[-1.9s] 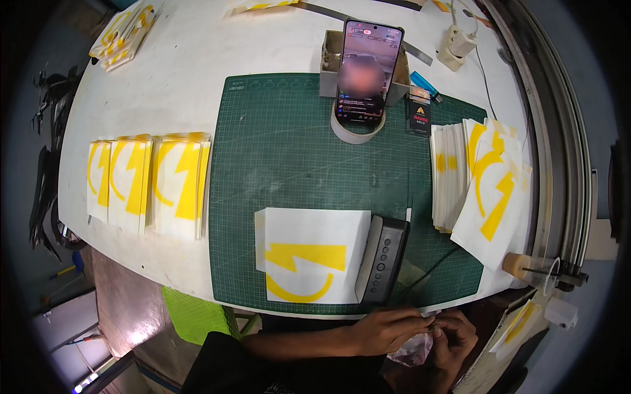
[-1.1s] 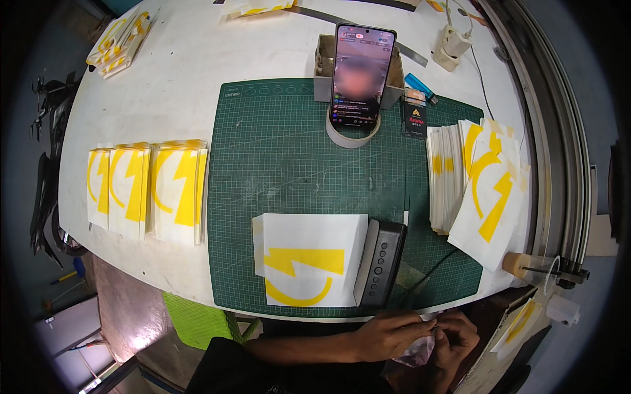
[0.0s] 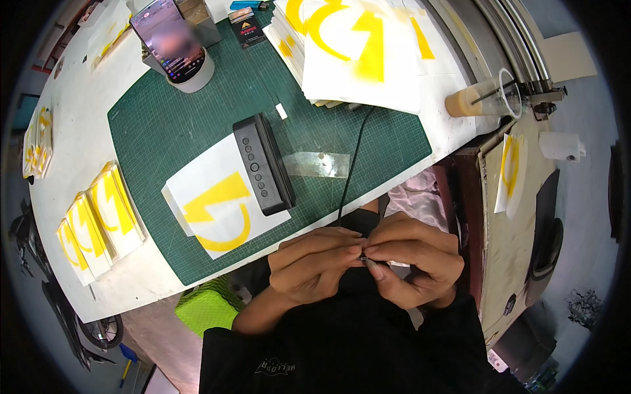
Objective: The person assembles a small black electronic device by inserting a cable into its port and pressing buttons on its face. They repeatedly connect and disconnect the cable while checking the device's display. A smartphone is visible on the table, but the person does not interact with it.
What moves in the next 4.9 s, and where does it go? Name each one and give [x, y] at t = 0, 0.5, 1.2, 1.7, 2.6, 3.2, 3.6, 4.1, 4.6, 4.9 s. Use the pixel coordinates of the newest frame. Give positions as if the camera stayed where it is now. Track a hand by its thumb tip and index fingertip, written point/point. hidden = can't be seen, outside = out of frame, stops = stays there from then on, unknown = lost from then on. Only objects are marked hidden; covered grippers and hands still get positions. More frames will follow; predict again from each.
black portable speaker: [263, 164] [263, 164] [263, 164] [263, 164] [263, 164] [263, 164] [274, 161] [303, 156] [308, 156] [298, 156]
black charging cable: [348, 182] [354, 186] [344, 184] [346, 187] [336, 179] [367, 167] [347, 152] [406, 164] [399, 172] [400, 173]
left hand: [360, 252]/[356, 245] [366, 266]/[359, 256] [358, 252]/[354, 248] [360, 258]/[354, 253] [365, 258]/[362, 253] [307, 199]/[286, 174] [280, 176]/[251, 149] [279, 155]/[281, 135] [282, 152]/[289, 134] [293, 159]/[264, 132]
right hand: [371, 265]/[369, 246] [372, 274]/[370, 259] [368, 261]/[365, 245] [369, 271]/[365, 253] [373, 258]/[370, 245] [385, 227]/[379, 217] [322, 198]/[320, 192] [369, 214]/[371, 198] [356, 217]/[361, 203] [355, 213]/[358, 200]

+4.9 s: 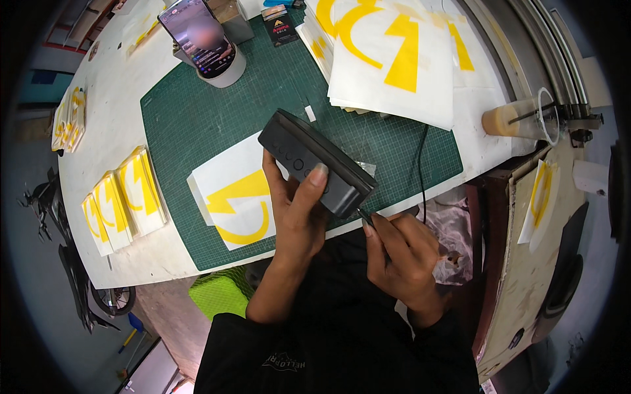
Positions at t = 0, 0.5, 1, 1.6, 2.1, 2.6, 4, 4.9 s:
black portable speaker: [317, 164] [303, 158] [301, 156] [305, 157] [302, 156] stops
black charging cable: [423, 192] [413, 181] [417, 182] [413, 179] [410, 176] [409, 177] [415, 176] [409, 178]
left hand: [311, 167]/[289, 134] [311, 167]/[264, 133] [313, 160]/[253, 132] [319, 162]/[258, 131] [318, 161]/[255, 130] [314, 159]/[254, 128] [305, 168]/[253, 127] [310, 167]/[247, 133]
right hand: [371, 227]/[375, 215] [360, 214]/[365, 202] [359, 205]/[364, 197] [362, 207]/[366, 207] [359, 204]/[362, 200] [354, 205]/[362, 201] [370, 209]/[375, 203] [371, 204]/[374, 202]

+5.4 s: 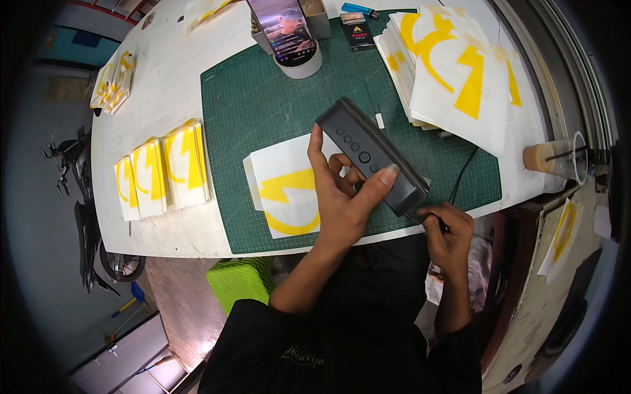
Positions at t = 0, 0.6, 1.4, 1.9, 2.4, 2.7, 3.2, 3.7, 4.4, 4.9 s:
black portable speaker: [373, 157] [356, 151] [370, 152] [369, 153] [374, 155] [374, 158] [374, 142] [456, 195] [460, 219] [456, 201]
black charging cable: [456, 189] [450, 190] [452, 189] [452, 188] [453, 188] [454, 191] [454, 216] [502, 155] [507, 110] [511, 116]
left hand: [387, 170]/[319, 129] [367, 157]/[311, 128] [376, 150]/[323, 126] [381, 161]/[318, 126] [392, 170]/[322, 119] [387, 168]/[328, 119] [371, 140]/[345, 108] [461, 209]/[424, 137] [467, 239]/[442, 168] [465, 219]/[434, 154]
right hand: [421, 214]/[422, 211] [411, 210]/[411, 209] [418, 208]/[416, 208] [417, 211]/[416, 205] [417, 213]/[417, 206] [417, 222]/[425, 210] [471, 212]/[480, 199] [462, 205]/[480, 195] [470, 161]/[481, 151] [479, 156]/[491, 143]

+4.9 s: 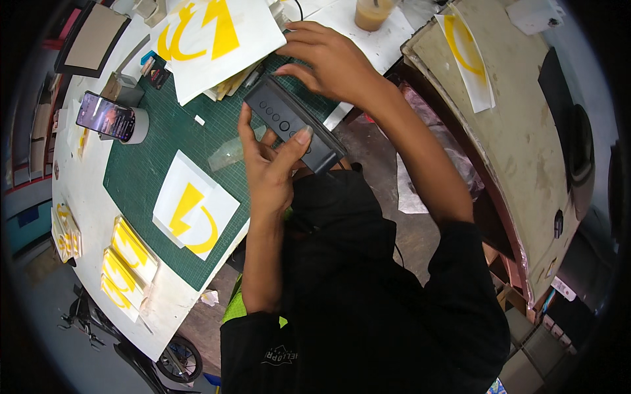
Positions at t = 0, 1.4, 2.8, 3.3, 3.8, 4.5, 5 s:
black portable speaker: [295, 124] [300, 98] [307, 93] [310, 88] [315, 83] [305, 80] [302, 82]
black charging cable: [300, 10] [300, 10] [355, 130] [376, 125] [377, 123] [371, 117] [383, 115]
left hand: [303, 133]/[250, 105] [277, 81]/[259, 76] [310, 101]/[285, 71] [327, 95]/[298, 65] [333, 91]/[305, 61] [319, 85]/[289, 55] [319, 84]/[287, 55]
right hand: [284, 70]/[285, 50] [327, 104]/[330, 102] [354, 127]/[354, 124] [369, 122]/[374, 121] [373, 119]/[384, 127] [368, 115]/[375, 118] [377, 117]/[379, 119]

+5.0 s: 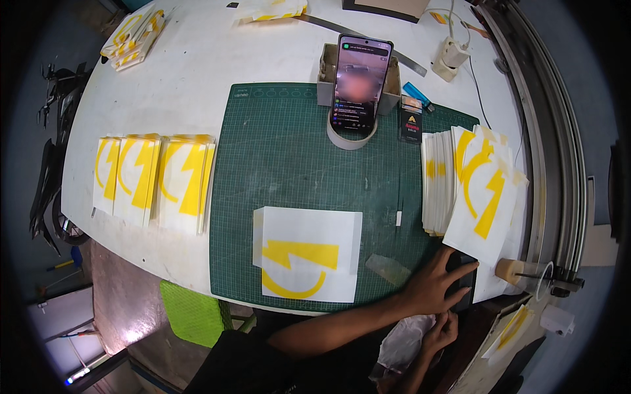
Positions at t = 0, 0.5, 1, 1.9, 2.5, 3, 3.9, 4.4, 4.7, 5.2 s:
black portable speaker: [461, 280] [461, 279] [460, 279] [460, 279] [459, 284] [451, 280] [449, 283] [457, 283] [461, 283] [464, 281]
black charging cable: [449, 314] [447, 307] [443, 305] [445, 305] [439, 312] [428, 301] [423, 301] [435, 307] hidden hidden
left hand: [464, 290]/[476, 262] [462, 288]/[474, 261] [462, 287]/[473, 259] [462, 287]/[473, 259] [460, 288]/[473, 258] [453, 277]/[464, 245] [456, 272]/[462, 239] [460, 284]/[473, 254] [463, 288]/[477, 257] [466, 290]/[481, 258]
right hand: [446, 313]/[443, 311] [444, 309]/[441, 310] [443, 307]/[440, 308] [443, 307]/[440, 309] [434, 312]/[434, 311] [431, 309]/[423, 306] [426, 305]/[421, 302] [436, 312]/[425, 315] [403, 325]/[394, 331] [384, 318]/[388, 321]

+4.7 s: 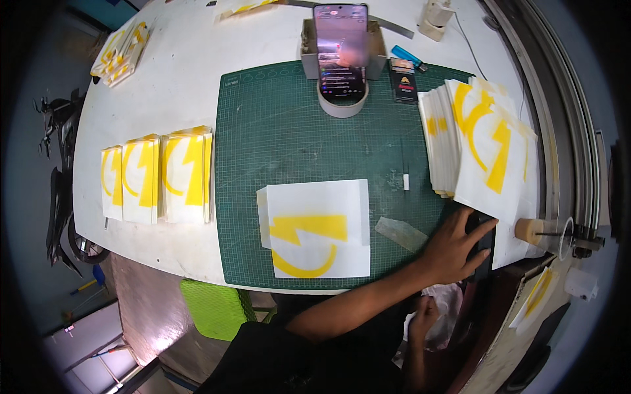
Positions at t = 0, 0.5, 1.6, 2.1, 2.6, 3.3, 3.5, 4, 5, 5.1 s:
left hand: [483, 251]/[494, 217] [486, 254]/[497, 216] [472, 236]/[475, 202] [464, 224]/[473, 201] [461, 215]/[469, 194] [468, 223]/[469, 189] [468, 224]/[468, 189] [467, 224]/[469, 191] [473, 226]/[479, 205] [473, 226]/[480, 206]
right hand: [425, 298]/[418, 305] [405, 292]/[410, 295] [462, 290]/[485, 282] [454, 280]/[479, 247] [470, 296]/[474, 243] [472, 289]/[475, 244] [473, 288]/[474, 242] [470, 288]/[476, 241] [470, 280]/[486, 248] [472, 274]/[487, 248]

